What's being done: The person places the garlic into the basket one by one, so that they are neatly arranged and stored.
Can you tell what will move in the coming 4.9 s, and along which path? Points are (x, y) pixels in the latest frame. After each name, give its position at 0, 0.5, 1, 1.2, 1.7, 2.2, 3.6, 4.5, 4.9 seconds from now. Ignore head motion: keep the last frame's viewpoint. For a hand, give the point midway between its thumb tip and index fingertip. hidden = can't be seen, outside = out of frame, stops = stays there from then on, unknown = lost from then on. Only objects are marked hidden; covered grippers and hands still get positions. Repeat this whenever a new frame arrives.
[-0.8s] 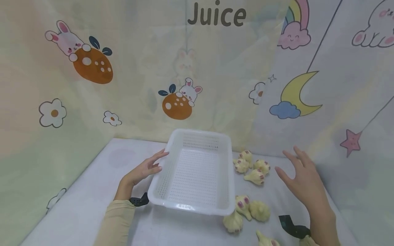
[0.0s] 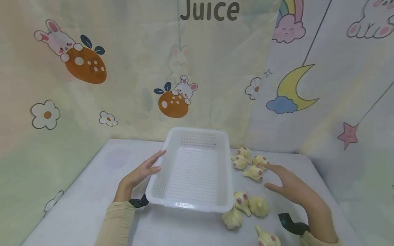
garlic bulb with purple spots: (268, 240) (268, 240) (268, 240) (268, 240) (268, 240) (268, 240) (267, 245) (258, 242) (244, 220)
right hand: (266, 177) (262, 190) (268, 208) (266, 209) (264, 224) outside outside (257, 245) (246, 222)

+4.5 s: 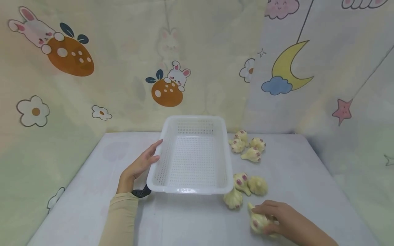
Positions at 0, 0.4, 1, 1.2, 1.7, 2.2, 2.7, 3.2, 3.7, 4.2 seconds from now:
garlic bulb with purple spots: (259, 221) (245, 202) (218, 159) (211, 150) (203, 131) (192, 118) (187, 129) (183, 136) (179, 140) (178, 141)
right hand: (258, 224) (247, 204) (221, 160) (214, 151) (206, 131) (195, 119) (190, 129) (186, 135) (183, 139) (182, 140)

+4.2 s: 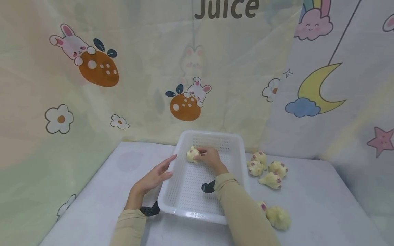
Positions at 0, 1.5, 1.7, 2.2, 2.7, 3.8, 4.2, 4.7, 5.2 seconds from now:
garlic bulb with purple spots: (249, 231) (249, 231) (249, 231) (249, 231) (249, 231) (248, 228) (249, 226) (250, 226) (256, 222)
right hand: (197, 154) (240, 138) (260, 152) (270, 202) (254, 232) (249, 232) (251, 227) (253, 226) (259, 225)

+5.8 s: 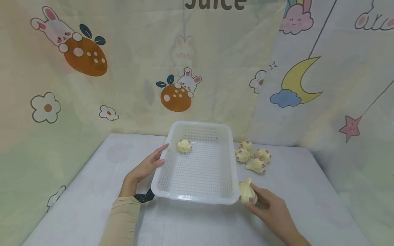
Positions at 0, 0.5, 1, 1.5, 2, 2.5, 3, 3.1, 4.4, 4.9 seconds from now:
garlic bulb with purple spots: (247, 194) (250, 183) (248, 173) (242, 157) (229, 148) (221, 139) (215, 131) (214, 130) (204, 142) (201, 146)
right hand: (250, 196) (255, 185) (253, 176) (246, 159) (233, 148) (226, 138) (220, 131) (219, 130) (207, 141) (204, 145)

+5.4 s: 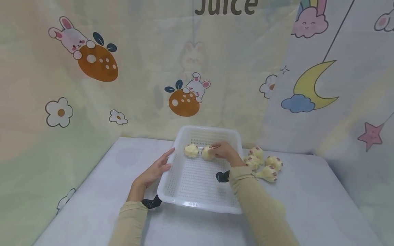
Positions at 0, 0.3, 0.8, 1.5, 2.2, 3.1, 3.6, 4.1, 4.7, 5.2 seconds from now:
right hand: (212, 150) (211, 147) (211, 151) (210, 151) (212, 142) (283, 163) (293, 167) (288, 170) (273, 177) (257, 188)

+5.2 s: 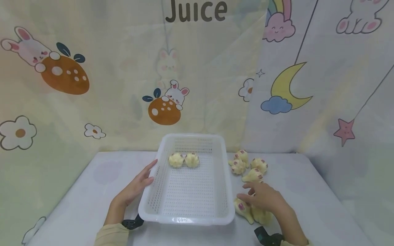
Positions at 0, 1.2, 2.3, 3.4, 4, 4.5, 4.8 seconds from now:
garlic bulb with purple spots: (243, 208) (242, 201) (243, 193) (241, 196) (241, 196) (242, 196) (243, 193)

